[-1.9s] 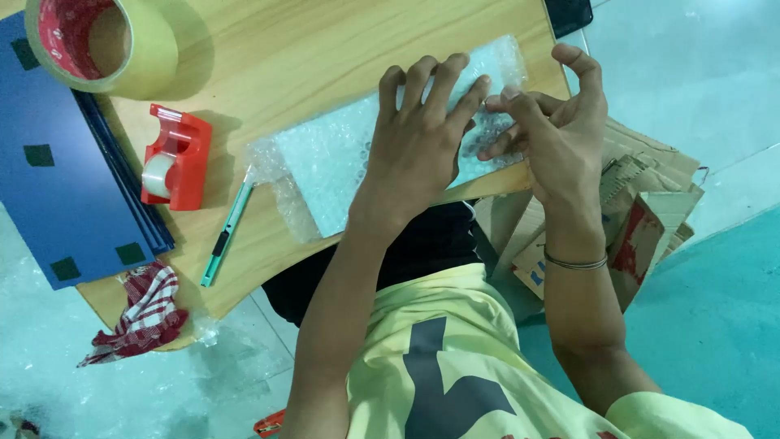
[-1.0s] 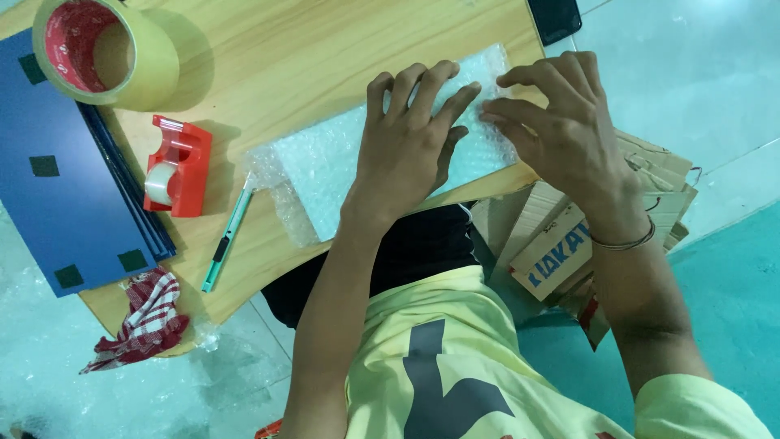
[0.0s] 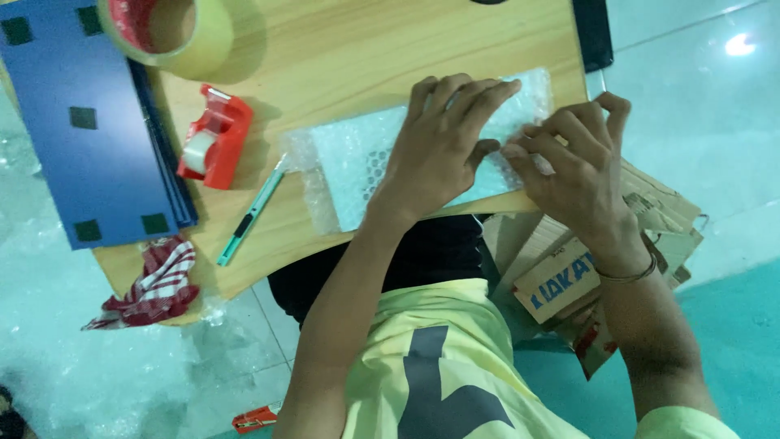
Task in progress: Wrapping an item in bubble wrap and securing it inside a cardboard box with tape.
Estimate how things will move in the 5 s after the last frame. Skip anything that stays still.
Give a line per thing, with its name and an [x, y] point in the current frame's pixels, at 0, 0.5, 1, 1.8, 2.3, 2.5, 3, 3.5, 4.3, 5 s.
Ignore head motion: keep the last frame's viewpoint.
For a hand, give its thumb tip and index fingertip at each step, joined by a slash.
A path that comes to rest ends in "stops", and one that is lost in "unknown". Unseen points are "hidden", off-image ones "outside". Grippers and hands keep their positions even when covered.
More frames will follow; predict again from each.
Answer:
bubble-wrapped white panel: [417, 156] [417, 156] [419, 164] [406, 154] [373, 234] [378, 233] [374, 231] [379, 254] stops
left hand: [488, 142]/[513, 84] [336, 242]/[321, 219] [370, 278]/[362, 254] [346, 288]/[317, 274] [285, 303]/[282, 180] [301, 217]/[326, 196] [304, 197]/[320, 182] [304, 199]/[317, 181] [319, 218]/[316, 197] [325, 224]/[336, 225]
right hand: [506, 140]/[520, 145] [466, 153]/[486, 137] [306, 164]/[307, 113] [340, 149]/[317, 90] [365, 231]/[355, 188] [359, 203]/[361, 170] [375, 164]/[367, 161] [381, 163]/[367, 162] [395, 184]/[370, 186] [427, 214]/[392, 207]

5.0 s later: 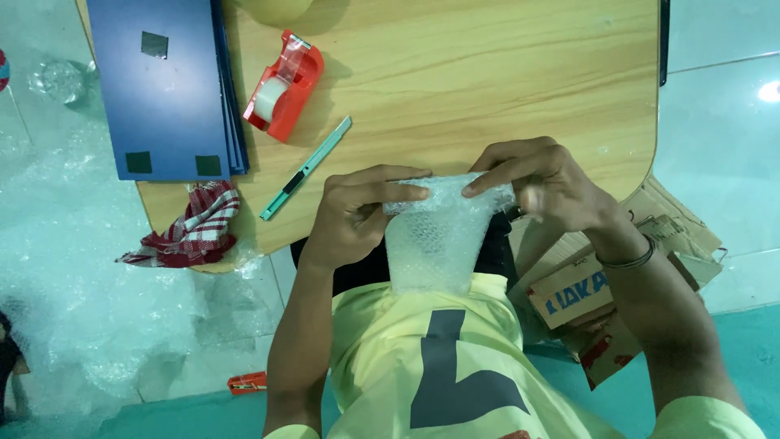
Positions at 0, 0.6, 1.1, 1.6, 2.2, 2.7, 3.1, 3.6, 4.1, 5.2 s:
bubble-wrapped white panel: [439, 234] [440, 236] [435, 234] [446, 228] [442, 192] [434, 198] [434, 199] [434, 196] [433, 196] [432, 202]
red tape dispenser: [283, 87] [283, 87] [283, 87] [283, 87] [283, 87] [283, 87] [283, 87] [283, 87] [382, 81] [434, 123]
left hand: [405, 195]/[425, 195] [420, 215]/[427, 199] [415, 196]/[423, 187] [423, 168]/[392, 128] [411, 103]/[405, 90] [406, 102]/[404, 95] [404, 104]/[400, 91] [305, 115]/[214, 56] [384, 133]/[346, 83] [425, 165]/[407, 99]
right hand: [521, 196]/[470, 190] [482, 193]/[462, 172] [479, 190]/[453, 195] [493, 159]/[499, 92] [476, 100]/[466, 65] [468, 101]/[454, 85] [458, 104]/[416, 89] [455, 100]/[420, 88] [458, 106]/[418, 90] [471, 112]/[459, 89]

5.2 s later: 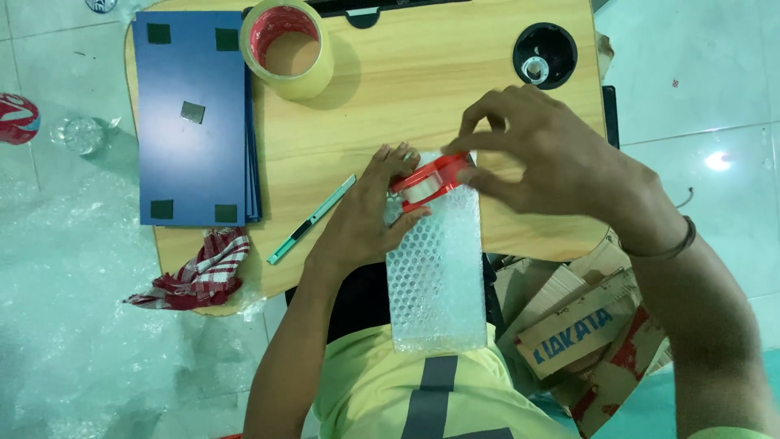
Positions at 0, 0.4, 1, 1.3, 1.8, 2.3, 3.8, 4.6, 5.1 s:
red tape dispenser: [433, 180] [432, 184] [440, 182] [440, 183] [439, 184] [436, 182] [439, 186] [437, 185] [349, 119]
left hand: [426, 217]/[411, 161] [424, 218]/[410, 157] [418, 222]/[407, 153] [426, 213]/[416, 174] [428, 214]/[420, 172] [427, 214]/[420, 170] [423, 210]/[420, 169] [420, 211]/[412, 171] [348, 163]/[312, 119]
right hand: [467, 173]/[456, 155] [443, 194]/[468, 177] [495, 176]/[508, 179] [494, 171]/[499, 176] [481, 171]/[490, 182] [491, 170]/[488, 182] [510, 152]/[499, 151] [460, 156]/[486, 83] [462, 156]/[483, 96]

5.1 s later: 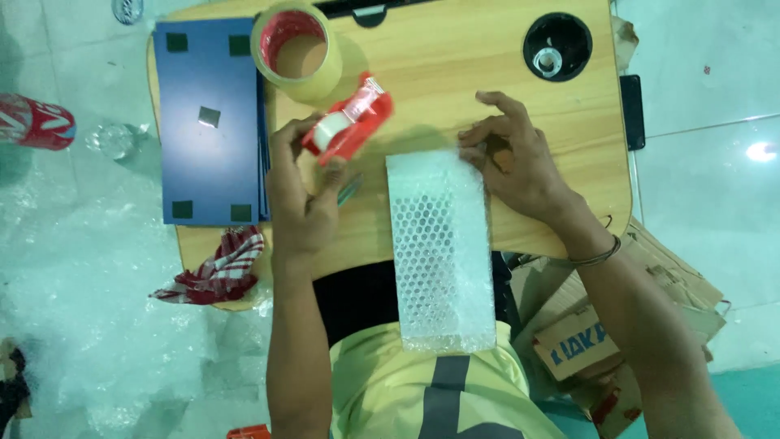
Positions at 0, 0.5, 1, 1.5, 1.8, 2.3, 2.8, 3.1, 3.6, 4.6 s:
red tape dispenser: [347, 119] [324, 123] stops
piece of clear tape: hidden hidden hidden [404, 142] [403, 160] hidden hidden hidden hidden hidden
left hand: [346, 161]/[314, 121] [388, 144]/[362, 109] [463, 121]/[463, 117] [389, 195]/[397, 150] [398, 214]/[403, 166] [385, 218]/[403, 171] [392, 232]/[426, 194] [402, 197]/[402, 171] [398, 189]/[405, 181] [428, 224]/[409, 170]
right hand: [463, 154]/[481, 94] [461, 155]/[476, 104] [472, 165]/[475, 134] [467, 162]/[438, 154] [467, 161]/[431, 162] [447, 162]/[430, 170] [448, 179]/[411, 164] [444, 183]/[425, 175] [444, 178]/[421, 172] [446, 178]/[428, 171]

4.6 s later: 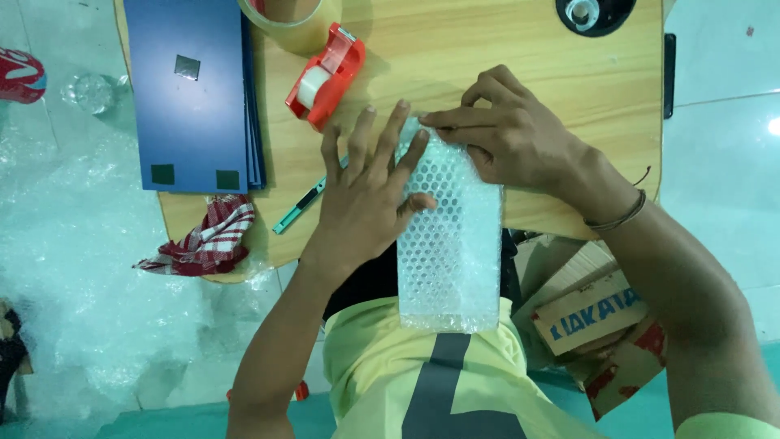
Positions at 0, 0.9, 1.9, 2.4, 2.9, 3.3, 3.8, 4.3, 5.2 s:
red tape dispenser: [325, 77] [325, 77] [325, 77] [357, 77] [382, 96] [390, 101] [397, 102] [386, 101] [387, 102]
left hand: [440, 195]/[422, 132] [438, 156]/[423, 126] [375, 113]/[329, 64] [356, 114]/[334, 54] [375, 118]/[366, 68] [380, 120]/[374, 69] [391, 133]/[370, 76] [376, 126]/[351, 73] [386, 125]/[350, 72]
right hand: [462, 143]/[443, 134] [481, 133]/[447, 126] [529, 137]/[535, 121] [459, 68]/[472, 29] [400, 107]/[415, 76] [407, 116]/[436, 109] [452, 108]/[473, 113] [451, 103]/[456, 104] [452, 105]/[462, 103]

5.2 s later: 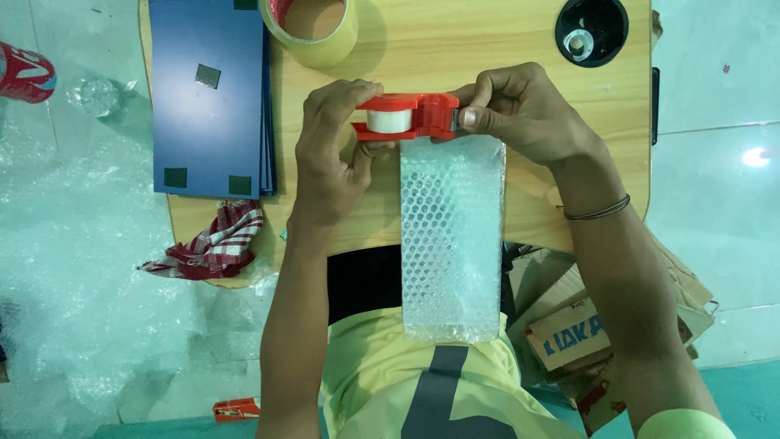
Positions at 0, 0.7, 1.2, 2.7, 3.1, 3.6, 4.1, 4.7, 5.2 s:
red tape dispenser: [406, 117] [404, 119] [405, 118] [362, 96] [348, 108] [366, 114] stops
piece of clear tape: hidden hidden hidden [486, 84] [535, 97] [524, 145] [522, 149] [478, 110] [493, 118]
left hand: [402, 139]/[374, 88] [396, 138]/[370, 88] [397, 137]/[370, 88] [369, 119]/[315, 70] [351, 133]/[316, 85] [504, 150]/[480, 90] [488, 142]/[521, 137] [467, 115]/[468, 115] [483, 120]/[484, 121]
right hand: [464, 123]/[474, 121] [470, 126]/[480, 126] [463, 127]/[473, 125] [495, 101]/[499, 97] [534, 108]/[534, 89] [530, 147]/[572, 98] [535, 162]/[548, 109] [505, 173]/[512, 101] [500, 162]/[493, 154]

